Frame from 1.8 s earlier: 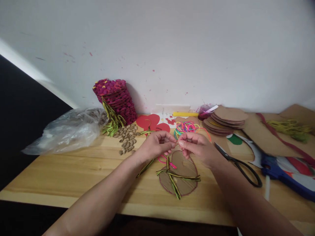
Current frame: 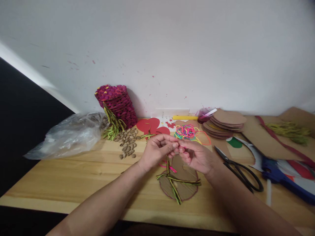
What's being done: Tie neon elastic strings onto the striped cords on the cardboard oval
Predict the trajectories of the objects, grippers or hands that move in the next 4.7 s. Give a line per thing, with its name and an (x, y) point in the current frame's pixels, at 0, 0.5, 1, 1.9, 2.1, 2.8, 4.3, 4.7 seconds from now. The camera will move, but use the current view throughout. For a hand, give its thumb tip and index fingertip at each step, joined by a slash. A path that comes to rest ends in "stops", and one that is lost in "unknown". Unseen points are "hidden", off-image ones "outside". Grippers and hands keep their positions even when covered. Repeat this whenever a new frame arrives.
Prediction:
short yellow-black striped cord bundle: (173, 146) (166, 149) (162, 148) (174, 151) (171, 149) (173, 146) (170, 147) (170, 144)
left hand: (179, 145)/(177, 142) (168, 134)/(166, 137) (161, 130)/(159, 135) (181, 147)/(178, 149) (175, 140)/(171, 142) (172, 138)/(169, 140) stops
right hand: (179, 142)/(178, 144) (175, 146)/(176, 150) (174, 149)/(176, 152) (178, 139)/(178, 142) (178, 142)/(176, 141) (184, 137)/(183, 138) (179, 141)/(180, 144) (178, 139)/(179, 141)

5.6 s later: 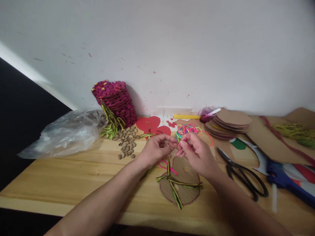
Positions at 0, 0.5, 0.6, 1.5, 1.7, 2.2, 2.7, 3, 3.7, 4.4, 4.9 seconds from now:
short yellow-black striped cord bundle: (176, 143) (174, 143) (171, 143) (177, 144) (177, 146) (176, 143) (173, 147) (170, 146) (173, 150) stops
left hand: (178, 147)/(177, 142) (177, 143)/(175, 143) (176, 142)/(173, 141) (177, 145)/(178, 145) (178, 146)/(181, 143) (175, 145)/(175, 146) (177, 145)/(174, 146) (175, 143)/(172, 145) (179, 151)/(176, 153) (177, 151)/(176, 148) (177, 150)/(175, 148)
right hand: (180, 142)/(182, 145) (183, 141)/(184, 144) (184, 140)/(185, 142) (180, 141)/(182, 144) (179, 144)/(180, 145) (177, 147)/(178, 139) (180, 143)/(179, 144) (183, 141)/(181, 135) (180, 147)/(177, 148) stops

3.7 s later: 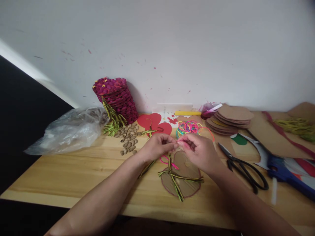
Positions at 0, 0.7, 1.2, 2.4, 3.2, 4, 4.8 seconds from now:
short yellow-black striped cord bundle: (174, 146) (174, 146) (174, 146) (175, 143) (165, 144) (172, 151) (170, 145)
thin red elastic string: hidden hidden hidden (179, 140) (169, 141) (176, 140) hidden
left hand: (181, 146)/(177, 148) (178, 146)/(177, 144) (178, 145)/(176, 144) (181, 140)/(178, 142) (166, 128)/(163, 131) (176, 136)/(173, 138) (176, 134)/(172, 137)
right hand: (181, 142)/(179, 143) (180, 142)/(180, 144) (181, 142)/(178, 143) (179, 141)/(181, 146) (177, 148)/(176, 153) (174, 146)/(174, 149) (174, 145)/(175, 148)

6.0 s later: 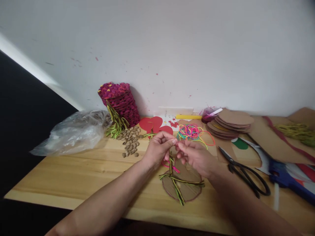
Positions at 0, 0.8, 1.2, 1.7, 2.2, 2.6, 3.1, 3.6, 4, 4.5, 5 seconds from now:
short yellow-black striped cord bundle: (173, 150) (177, 147) (181, 145) (174, 145) (180, 145) (182, 144) (188, 142) (182, 144) (182, 147) stops
left hand: (178, 140)/(174, 141) (181, 140)/(178, 146) (184, 148)/(181, 151) (175, 136)/(173, 139) (186, 146)/(183, 147) (185, 147)/(183, 152) (183, 147)/(182, 154) (177, 138)/(180, 145) (174, 134)/(177, 143) (172, 133)/(174, 144) (171, 132)/(174, 143)
right hand: (178, 145)/(176, 147) (182, 139)/(182, 143) (188, 135)/(190, 143) (183, 136)/(179, 147) (182, 138)/(181, 143) (187, 136)/(186, 143) (199, 131)/(196, 134) (189, 136)/(186, 141) stops

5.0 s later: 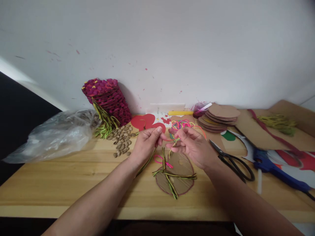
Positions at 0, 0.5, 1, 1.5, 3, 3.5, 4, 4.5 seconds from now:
short yellow-black striped cord bundle: (175, 143) (174, 143) (174, 145) (173, 145) (170, 143) (170, 151) (171, 150) (168, 147)
left hand: (162, 128)/(166, 139) (167, 132)/(172, 136) (177, 147)/(177, 149) (177, 147)/(177, 148) (173, 142)/(175, 142) (178, 145)/(177, 148) (175, 143)/(175, 144) (168, 136)/(169, 138)
right hand: (179, 131)/(178, 137) (178, 132)/(176, 137) (176, 135)/(175, 140) (178, 131)/(176, 138) (176, 135)/(177, 143) (178, 132)/(177, 139) (180, 129)/(175, 134) (172, 134)/(164, 144)

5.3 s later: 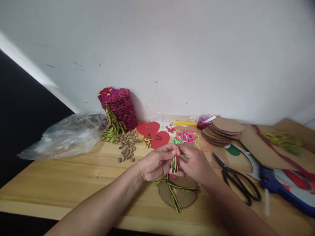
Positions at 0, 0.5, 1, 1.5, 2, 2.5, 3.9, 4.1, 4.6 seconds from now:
short yellow-black striped cord bundle: (175, 163) (174, 163) (173, 164) (174, 165) (170, 159) (172, 162) (181, 151) (180, 153) (179, 155)
thin red elastic string: hidden hidden hidden hidden hidden hidden (175, 142) (179, 144) (184, 143)
left hand: (178, 152)/(178, 154) (178, 152)/(177, 155) (177, 153)/(177, 155) (180, 155)/(178, 156) (178, 150)/(176, 154) (180, 153)/(180, 157) (170, 141)/(172, 140) (178, 148)/(178, 145) (180, 157)/(181, 150)
right hand: (179, 156)/(176, 157) (181, 159)/(178, 161) (182, 159)/(179, 164) (179, 160)/(177, 164) (178, 153)/(173, 148) (177, 149)/(178, 151) (186, 141)/(184, 144) stops

